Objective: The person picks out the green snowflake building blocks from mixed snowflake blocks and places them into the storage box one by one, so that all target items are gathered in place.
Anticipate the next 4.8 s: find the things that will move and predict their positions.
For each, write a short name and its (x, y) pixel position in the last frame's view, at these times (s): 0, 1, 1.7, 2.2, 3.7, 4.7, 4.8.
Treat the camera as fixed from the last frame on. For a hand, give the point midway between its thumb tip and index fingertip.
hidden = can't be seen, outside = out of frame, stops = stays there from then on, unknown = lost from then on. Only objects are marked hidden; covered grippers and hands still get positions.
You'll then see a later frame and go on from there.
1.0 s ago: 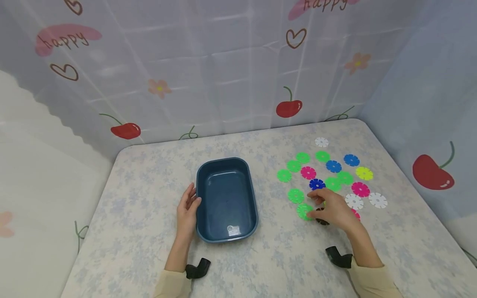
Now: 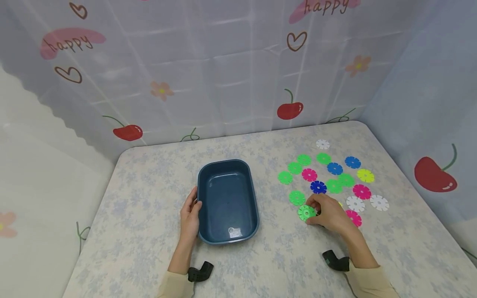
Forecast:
green snowflake block: (306, 213) (301, 207) (285, 181) (245, 167) (216, 181) stops
right hand: (308, 215) (306, 203) (291, 178) (251, 163) (222, 178) stops

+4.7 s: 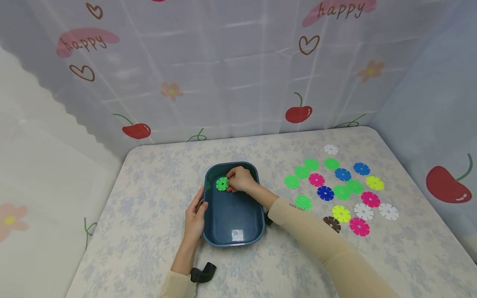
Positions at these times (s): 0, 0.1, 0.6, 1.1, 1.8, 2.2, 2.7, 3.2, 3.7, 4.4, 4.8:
green snowflake block: (303, 202) (303, 202) (303, 202) (303, 202) (303, 202) (304, 201) (304, 201) (303, 203) (300, 193) (278, 178) (249, 179)
right hand: (228, 180) (228, 180) (225, 177) (268, 182) (306, 199) (305, 202) (306, 201) (308, 200) (306, 190) (285, 175) (256, 176)

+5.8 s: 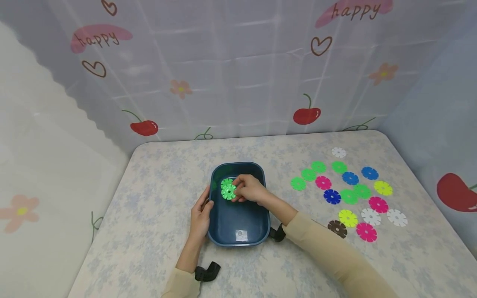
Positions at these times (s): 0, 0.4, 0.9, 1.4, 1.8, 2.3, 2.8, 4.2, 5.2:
right hand: (234, 189) (234, 190) (235, 193) (235, 196) (235, 197) (234, 197) (232, 189) (302, 176) (300, 182)

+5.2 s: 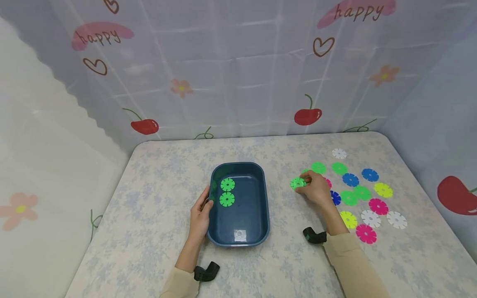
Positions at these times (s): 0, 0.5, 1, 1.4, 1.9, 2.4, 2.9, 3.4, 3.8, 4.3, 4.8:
green snowflake block: (297, 183) (299, 185) (296, 183) (283, 180) (252, 188) (231, 199) (227, 208) (228, 214) stops
right hand: (300, 183) (302, 183) (301, 179) (288, 177) (256, 185) (235, 195) (231, 205) (234, 210) stops

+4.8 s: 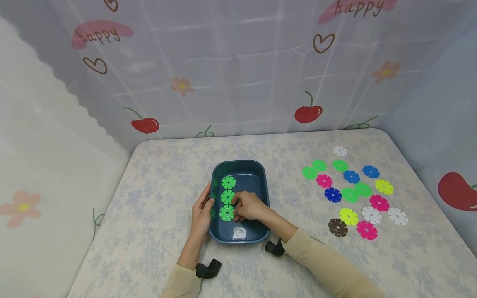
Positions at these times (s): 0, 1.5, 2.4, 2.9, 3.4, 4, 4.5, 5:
green snowflake block: (309, 173) (309, 173) (309, 171) (308, 173) (304, 169) (269, 180) (234, 211) (230, 227)
right hand: (234, 209) (313, 169) (311, 172) (312, 169) (310, 167) (277, 178) (242, 207) (236, 222)

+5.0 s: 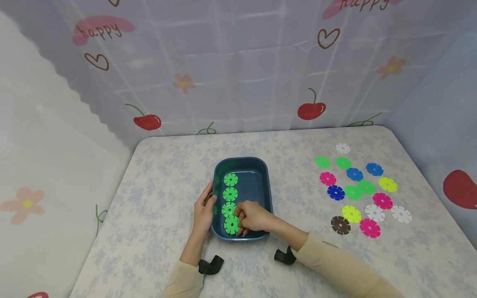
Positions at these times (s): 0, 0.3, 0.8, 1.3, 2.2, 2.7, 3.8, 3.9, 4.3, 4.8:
right hand: (238, 219) (238, 222) (236, 224) (236, 224) (286, 179) (324, 158) (325, 160) (325, 160) (328, 158) (325, 154)

